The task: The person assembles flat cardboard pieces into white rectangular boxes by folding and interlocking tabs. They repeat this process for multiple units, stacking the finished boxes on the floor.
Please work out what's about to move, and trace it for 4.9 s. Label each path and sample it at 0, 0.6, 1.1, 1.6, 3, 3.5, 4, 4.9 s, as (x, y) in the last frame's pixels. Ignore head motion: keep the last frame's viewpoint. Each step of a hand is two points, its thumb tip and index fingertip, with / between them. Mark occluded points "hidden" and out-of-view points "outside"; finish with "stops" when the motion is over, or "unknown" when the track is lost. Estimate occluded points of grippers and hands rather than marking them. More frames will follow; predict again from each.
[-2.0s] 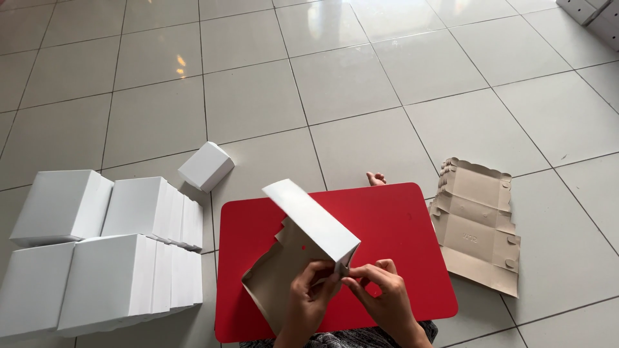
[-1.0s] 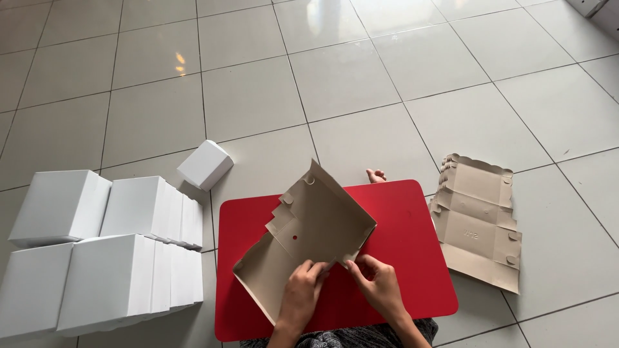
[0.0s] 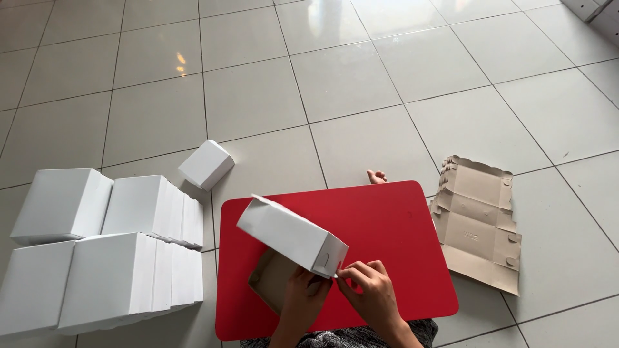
white cardboard box with brown inside: (292, 246) (290, 249) (305, 249) (327, 261) (321, 261) stops
left hand: (329, 278)/(332, 271) (325, 279)/(328, 263) (325, 278)/(342, 253) (352, 282)/(354, 294) (314, 259)/(320, 264) (319, 257)/(332, 263) (317, 246)/(330, 247) (330, 265)/(342, 266)
right hand: (335, 277)/(339, 279) (336, 282)/(347, 274) (384, 282)/(368, 235) (362, 263)/(365, 238) (367, 252)/(354, 234) (350, 269)/(348, 230) (339, 314)/(338, 249) (328, 269)/(339, 244)

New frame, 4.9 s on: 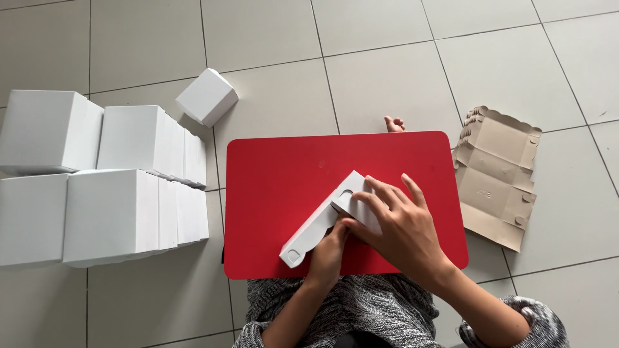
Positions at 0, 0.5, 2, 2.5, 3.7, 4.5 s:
white cardboard box with brown inside: (334, 215) (332, 215) (333, 216) (334, 214) (330, 216) (344, 200)
left hand: (343, 216)/(354, 218) (349, 209)/(356, 198) (347, 213)/(350, 205) (339, 221)/(345, 211) (355, 226)/(343, 207) (365, 202)/(361, 196)
right hand: (345, 222)/(358, 197) (353, 211)/(353, 207) (352, 213)/(353, 211) (348, 209)/(350, 207) (344, 223)/(340, 197) (379, 206)/(384, 209)

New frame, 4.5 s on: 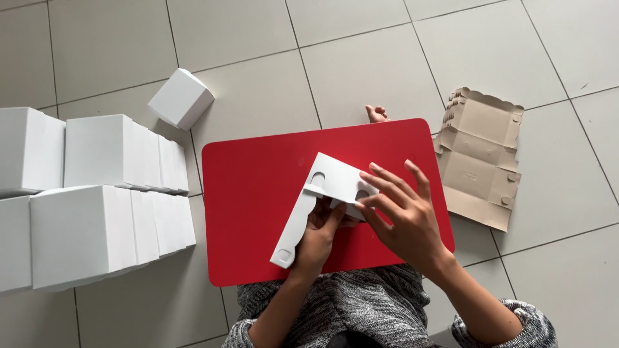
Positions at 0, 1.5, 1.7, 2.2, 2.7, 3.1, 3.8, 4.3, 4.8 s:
white cardboard box with brown inside: (321, 201) (334, 210) (353, 240) (360, 245) (335, 223) (334, 221) (321, 216) (285, 203) (122, 143)
left hand: (343, 201)/(340, 195) (298, 241)/(307, 234) (237, 222)/(230, 195) (340, 233)/(330, 194) (314, 209)/(344, 205) (322, 209)/(326, 187) (354, 242)/(344, 190) (297, 239)/(260, 215) (185, 194)/(123, 193)
right hand: (355, 205)/(361, 207) (388, 196)/(389, 182) (405, 187)/(403, 197) (362, 203)/(366, 194) (355, 267)/(338, 239) (346, 269)/(337, 229) (363, 215)/(363, 203) (333, 187)/(333, 180) (188, 107)/(190, 111)

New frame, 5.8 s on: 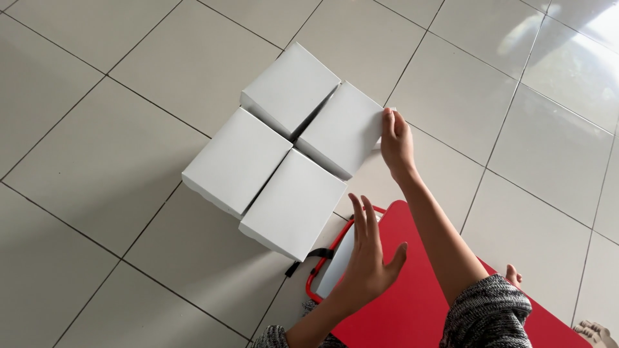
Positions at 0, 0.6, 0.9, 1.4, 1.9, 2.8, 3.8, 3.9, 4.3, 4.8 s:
scalloped cardboard box blank, brown and white: (598, 336) (598, 336) (598, 336) (598, 336) outside outside outside outside outside outside
left hand: (408, 243)/(366, 198) (412, 263)/(397, 215) (426, 294)/(431, 260) (480, 347)/(499, 328) outside outside (572, 292)/(579, 281) (538, 273)/(540, 257) (463, 296)/(515, 291) outside/(478, 345)
right hand: (389, 110)/(387, 131) (406, 172)/(402, 160) (441, 254)/(454, 237) (523, 342)/(537, 337) outside outside outside outside outside outside

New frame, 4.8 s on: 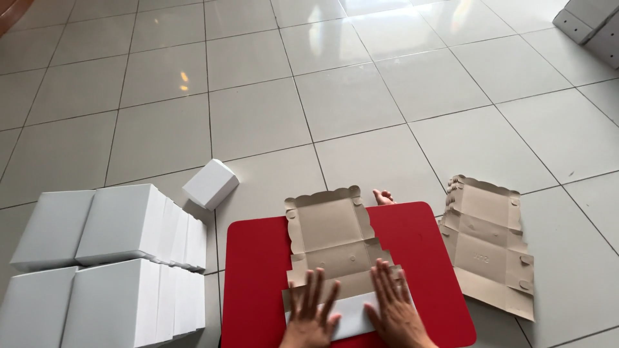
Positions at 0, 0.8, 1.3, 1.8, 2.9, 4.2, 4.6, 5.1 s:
scalloped cardboard box blank, brown and white: (337, 261) (336, 266) (336, 275) (336, 274) (345, 279) (345, 279) (344, 270) (344, 261)
left hand: (341, 315)/(337, 283) (326, 334)/(318, 299) outside/(314, 333) (315, 289)/(289, 263) (330, 264)/(332, 236) (353, 273)/(335, 236) (351, 266)/(331, 231) (352, 258)/(331, 222)
right hand: (365, 302)/(375, 268) (369, 330)/(384, 283) (403, 344)/(386, 321) (369, 275)/(376, 245) (335, 258)/(330, 234) (436, 270)/(437, 248) (433, 257)/(433, 237) (431, 250)/(432, 232)

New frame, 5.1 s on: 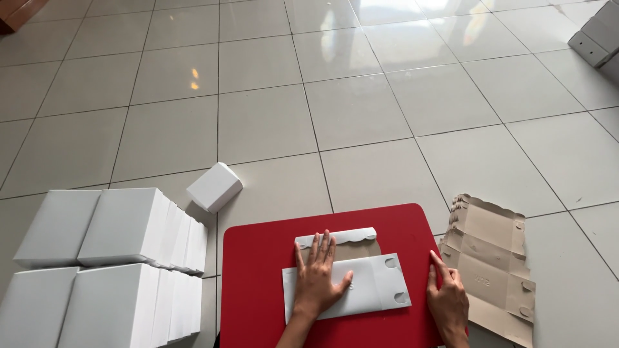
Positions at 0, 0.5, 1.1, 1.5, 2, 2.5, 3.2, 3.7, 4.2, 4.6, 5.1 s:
scalloped cardboard box blank, brown and white: (343, 276) (343, 275) (338, 277) (339, 274) (332, 277) (357, 294) (326, 300) (325, 296) (318, 298) (315, 296) (311, 297)
left hand: (352, 272)/(333, 235) (351, 271)/(333, 236) (328, 268)/(324, 239) (318, 266)/(314, 238) (306, 251)/(305, 235) (312, 258)/(319, 253) (361, 327)/(348, 331) (344, 324)/(345, 324) (349, 329)/(350, 328) (344, 325)/(347, 320) (349, 333)/(351, 317)
right hand: (432, 270)/(434, 251) (431, 270)/(434, 251) (329, 275)/(331, 246) (337, 278)/(337, 251) (363, 271)/(373, 243) (390, 276)/(392, 270) (373, 320)/(370, 315) (366, 331)/(364, 333) (361, 332)/(363, 335) (357, 332)/(361, 336) (354, 338)/(351, 323)

